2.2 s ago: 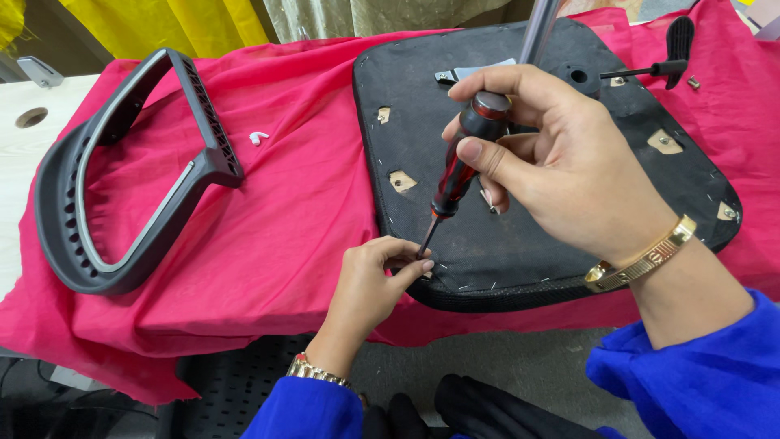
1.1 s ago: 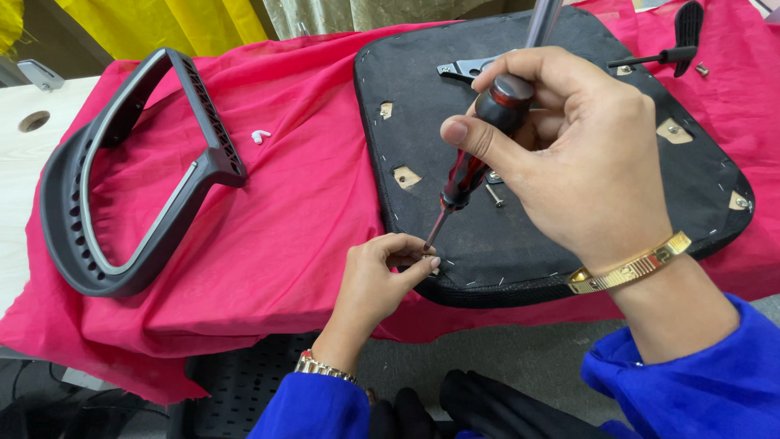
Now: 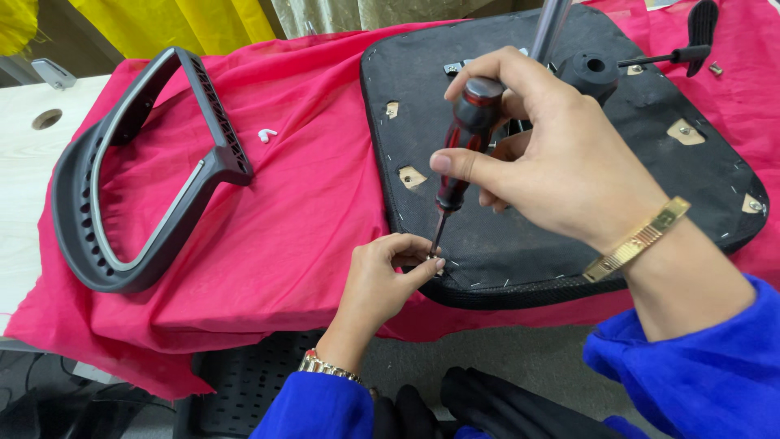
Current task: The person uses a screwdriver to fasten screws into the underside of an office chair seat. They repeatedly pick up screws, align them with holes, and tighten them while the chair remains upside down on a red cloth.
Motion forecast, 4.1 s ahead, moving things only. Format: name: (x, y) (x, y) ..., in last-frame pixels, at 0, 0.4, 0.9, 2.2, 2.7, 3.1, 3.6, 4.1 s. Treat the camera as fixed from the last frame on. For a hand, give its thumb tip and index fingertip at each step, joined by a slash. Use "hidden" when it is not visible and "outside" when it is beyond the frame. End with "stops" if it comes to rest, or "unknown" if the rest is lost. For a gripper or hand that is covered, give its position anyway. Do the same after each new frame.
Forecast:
red and black screwdriver: (459, 168) (452, 169) (438, 167) (434, 163) (409, 159) (429, 170) (444, 170) (455, 181)
small metal screw: (431, 257) (431, 257) (430, 254) (388, 218) (378, 208) (395, 223) hidden hidden
left hand: (441, 262)/(434, 250) (442, 264)/(435, 251) (440, 261)/(431, 236) (452, 198)/(446, 174) (434, 196)/(452, 158) (439, 203)/(449, 172) (463, 211)/(456, 180) (477, 228)/(472, 184)
right hand: (443, 166)/(461, 100) (470, 164)/(445, 93) (453, 155)/(441, 90) (443, 131)/(450, 103) (409, 128)/(427, 96) (421, 141)/(442, 118) (439, 143)/(468, 125) (466, 141)/(465, 128)

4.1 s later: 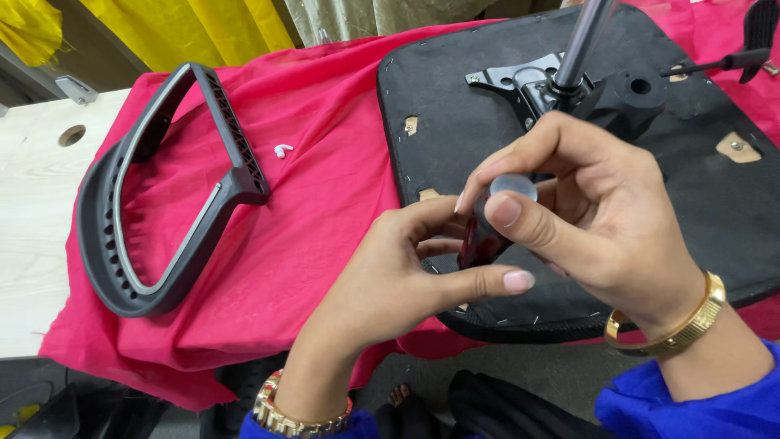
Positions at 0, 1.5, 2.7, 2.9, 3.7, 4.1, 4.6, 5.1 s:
red and black screwdriver: (485, 237) (457, 239) (460, 232) (457, 232) (460, 235) (480, 237) (499, 226) (505, 218)
small metal screw: hidden hidden hidden (439, 301) hidden hidden hidden (497, 279)
left hand: (510, 287)/(502, 231) (495, 278)/(483, 222) (485, 276)/(475, 229) (479, 273)/(469, 234) (493, 265)/(486, 193) (524, 270)/(500, 205) (519, 253)/(485, 173) (513, 259)/(492, 226)
right hand: (500, 203)/(497, 181) (464, 211)/(460, 181) (448, 220)/(471, 178) (479, 198)/(443, 178) (459, 216)/(487, 175) (488, 215)/(471, 180) (526, 186)/(481, 186) (527, 175)/(485, 178)

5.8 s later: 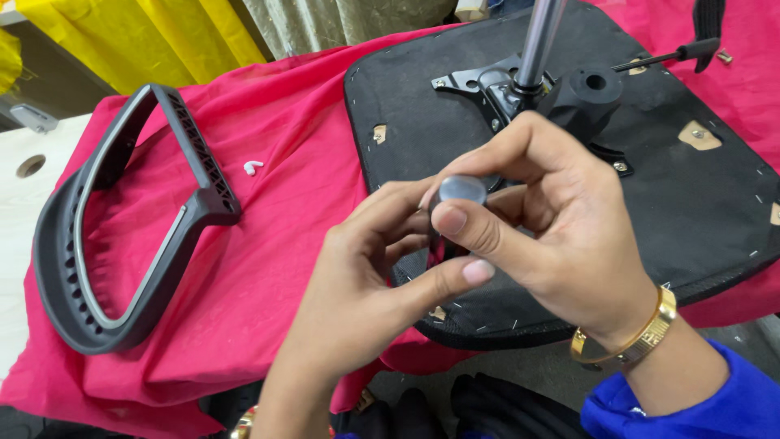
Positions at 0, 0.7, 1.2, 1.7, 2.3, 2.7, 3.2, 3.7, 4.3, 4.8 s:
red and black screwdriver: (446, 238) (477, 243) (453, 248) (436, 243) (439, 246) (441, 248) (426, 251) (435, 258) (431, 250) (429, 258)
small metal screw: hidden hidden hidden hidden (425, 316) (423, 318) (420, 321) (421, 330) stops
left hand: (472, 277)/(455, 194) (495, 267)/(477, 223) (486, 281)/(461, 225) (462, 275)/(451, 224) (458, 274)/(442, 199) (463, 276)/(445, 194) (445, 273)/(429, 203) (443, 283)/(427, 240) (440, 278)/(424, 221) (442, 277)/(419, 217)
right hand: (456, 214)/(467, 179) (453, 225)/(493, 181) (456, 230)/(476, 186) (421, 222)/(456, 182) (431, 231)/(417, 182) (429, 243)/(431, 190) (413, 248)/(427, 193) (404, 260)/(439, 203) (407, 270)/(426, 192) (400, 266)/(423, 202)

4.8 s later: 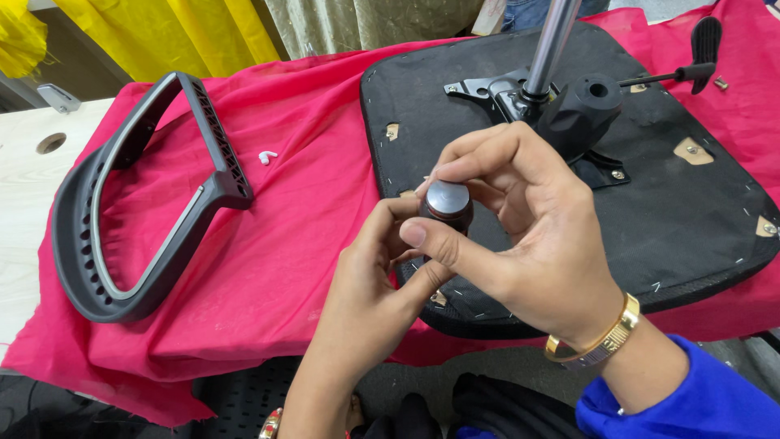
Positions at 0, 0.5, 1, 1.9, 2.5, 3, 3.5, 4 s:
left hand: (453, 255)/(435, 200) (458, 257)/(441, 210) (459, 256)/(449, 225) (469, 257)/(458, 224) (466, 254)/(459, 226) (455, 250)/(451, 216) (460, 250)/(452, 231) (464, 255)/(456, 231)
right hand: (419, 231)/(444, 174) (433, 215)/(448, 168) (427, 214)/(444, 162) (436, 205)/(461, 169) (459, 188)/(436, 153) (441, 207)/(430, 166) (446, 200)/(428, 161) (442, 200)/(408, 153)

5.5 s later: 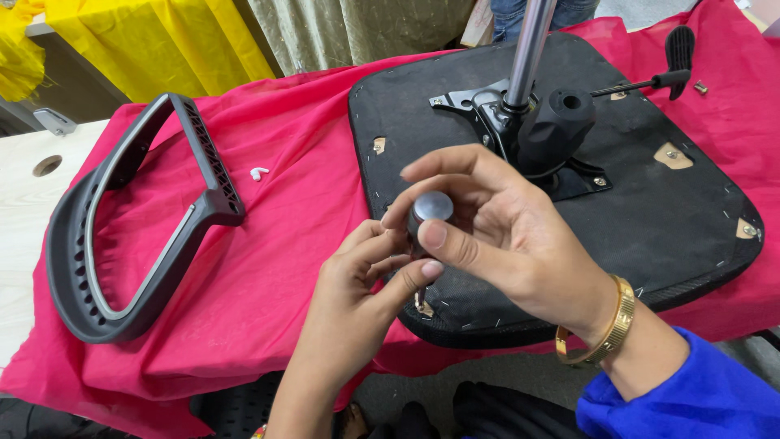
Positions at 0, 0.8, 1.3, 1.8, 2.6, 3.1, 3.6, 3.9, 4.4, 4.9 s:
red and black screwdriver: (424, 243) (397, 242) (379, 241) (390, 232) (378, 246) (402, 248) (417, 236) (406, 230) (408, 236) (397, 243)
small metal screw: (420, 306) (392, 315) (378, 310) (356, 291) (353, 293) (385, 320) (406, 298) (389, 293) (377, 307) (378, 312)
left hand: (434, 272)/(423, 263) (313, 158)/(389, 161) (377, 200)/(397, 173) (394, 186)/(428, 163) (374, 198)/(425, 180) (398, 178)/(415, 154) (414, 191)/(419, 165) (425, 259)/(406, 172) (437, 242)/(416, 180) (426, 244)/(392, 158)
right hand: (434, 234)/(412, 182) (398, 205)/(356, 176) (390, 232)/(368, 181) (405, 222)/(414, 177) (394, 261)/(395, 206) (425, 238)/(417, 203) (425, 217)/(408, 185) (412, 221)/(413, 172) (416, 224)/(410, 186) (416, 225)/(395, 186)

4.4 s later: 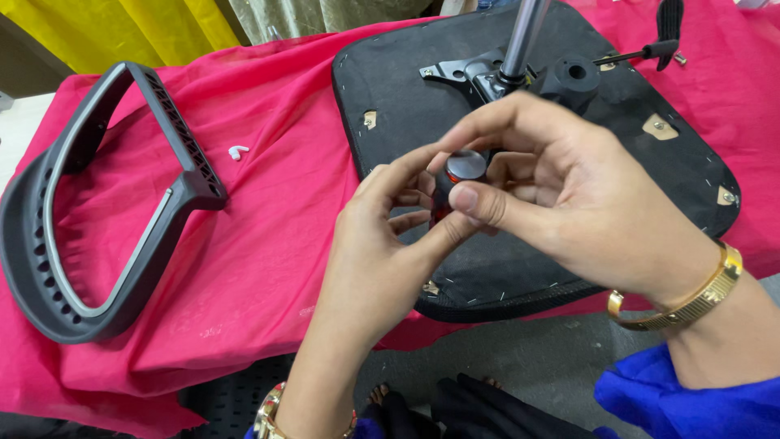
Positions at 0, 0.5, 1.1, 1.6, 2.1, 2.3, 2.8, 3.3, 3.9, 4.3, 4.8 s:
red and black screwdriver: (448, 210) (438, 218) (436, 221) (440, 216) (438, 212) (434, 212) (429, 219) (429, 211) (429, 210) (435, 213) (442, 212)
left hand: (476, 215)/(445, 152) (471, 217)/(424, 128) (476, 237)/(438, 154) (481, 236)/(439, 151) (472, 230)/(413, 141) (457, 218)/(411, 133) (451, 222)/(404, 139) (430, 208)/(392, 137) (463, 227)/(413, 143) (467, 235)/(407, 145) (473, 234)/(427, 149)
right hand: (469, 196)/(455, 156) (464, 198)/(435, 158) (451, 198)/(427, 163) (444, 196)/(428, 151) (440, 193)/(434, 150) (452, 182)/(426, 144) (449, 192)/(412, 160) (449, 176)/(419, 141) (431, 185)/(425, 139) (439, 184)/(424, 145) (439, 176)/(430, 138)

